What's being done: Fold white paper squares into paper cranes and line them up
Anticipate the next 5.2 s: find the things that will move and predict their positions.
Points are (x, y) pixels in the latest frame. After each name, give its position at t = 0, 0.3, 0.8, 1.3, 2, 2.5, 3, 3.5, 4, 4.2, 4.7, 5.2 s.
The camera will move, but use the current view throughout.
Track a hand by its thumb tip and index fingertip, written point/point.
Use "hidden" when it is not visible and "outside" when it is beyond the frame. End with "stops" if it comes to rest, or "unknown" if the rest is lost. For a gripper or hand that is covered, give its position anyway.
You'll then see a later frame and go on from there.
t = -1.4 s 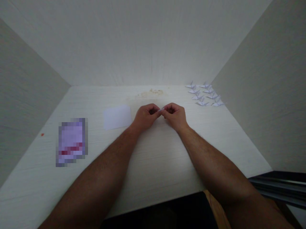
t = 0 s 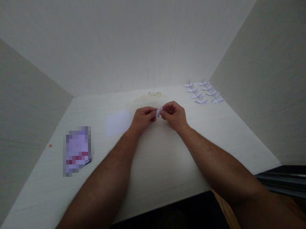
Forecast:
right hand: (159, 111)/(164, 110) (160, 112)/(163, 108) (161, 113)/(163, 110) (160, 113)/(164, 111) (161, 113)/(163, 112) (161, 113)/(162, 113) (161, 112)/(161, 112) (161, 112)/(161, 112) (159, 112)/(160, 113) stops

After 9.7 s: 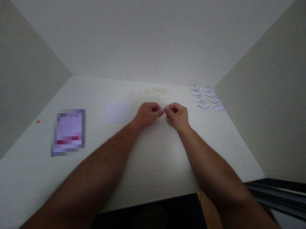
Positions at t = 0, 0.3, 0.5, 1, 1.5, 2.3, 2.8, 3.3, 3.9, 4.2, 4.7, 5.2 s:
left hand: (163, 112)/(160, 115) (164, 111)/(161, 114) (162, 110)/(161, 114) (164, 109)/(162, 108) (165, 110)/(161, 109) (164, 109)/(161, 109) (162, 106)/(160, 109) (160, 110)/(163, 105) (158, 109)/(158, 106) (159, 108)/(158, 108) (161, 109)/(159, 105) (161, 110)/(161, 104)
right hand: (164, 108)/(166, 111) (165, 108)/(166, 111) (164, 108)/(166, 111) (164, 106)/(169, 107) (163, 107)/(166, 108) (164, 107)/(166, 108) (164, 107)/(166, 108) (163, 109)/(164, 110) (165, 110)/(164, 105) (163, 110)/(164, 110) stops

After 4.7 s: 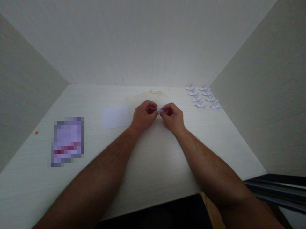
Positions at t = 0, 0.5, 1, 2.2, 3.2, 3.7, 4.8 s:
right hand: (161, 112)/(162, 111) (162, 112)/(162, 111) (159, 110)/(162, 111) (157, 113)/(159, 117) stops

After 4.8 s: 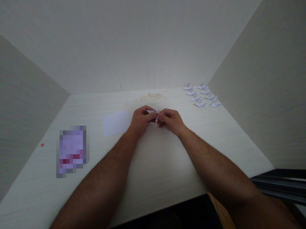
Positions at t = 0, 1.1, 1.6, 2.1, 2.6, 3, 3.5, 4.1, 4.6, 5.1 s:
white paper crane: (156, 116) (157, 116) (157, 120) (157, 120) (158, 117) (158, 112) stops
left hand: (158, 114)/(155, 113) (156, 112)/(155, 113) (157, 115)/(155, 118) (158, 114)/(155, 118) (158, 113)/(155, 115) (157, 111)/(153, 112) (156, 111)/(153, 116) (156, 111)/(153, 113) (154, 111)/(150, 115) (152, 111)/(147, 116)
right hand: (157, 114)/(159, 120) (159, 114)/(161, 110) (158, 117)/(161, 116) (157, 116)/(161, 116) (158, 114)/(161, 114) (160, 112)/(162, 116) (165, 111)/(166, 115) (166, 111)/(168, 115) (167, 110)/(168, 114) (169, 110)/(170, 114)

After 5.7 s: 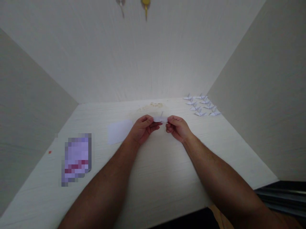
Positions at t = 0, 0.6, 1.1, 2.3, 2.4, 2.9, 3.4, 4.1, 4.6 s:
white paper crane: (161, 120) (160, 117) (158, 123) (167, 110) (169, 106) (176, 99) (176, 97) (174, 96) (173, 97)
left hand: (155, 117)/(151, 121) (155, 117)/(152, 121) (158, 120)/(156, 119) stops
right hand: (167, 118)/(169, 121) (163, 121)/(166, 122) (162, 123)/(163, 126) (173, 111)/(173, 113) (176, 106)/(175, 108) (181, 99)/(180, 100) (180, 99)/(178, 99) (178, 99)/(176, 99) (178, 99)/(175, 99)

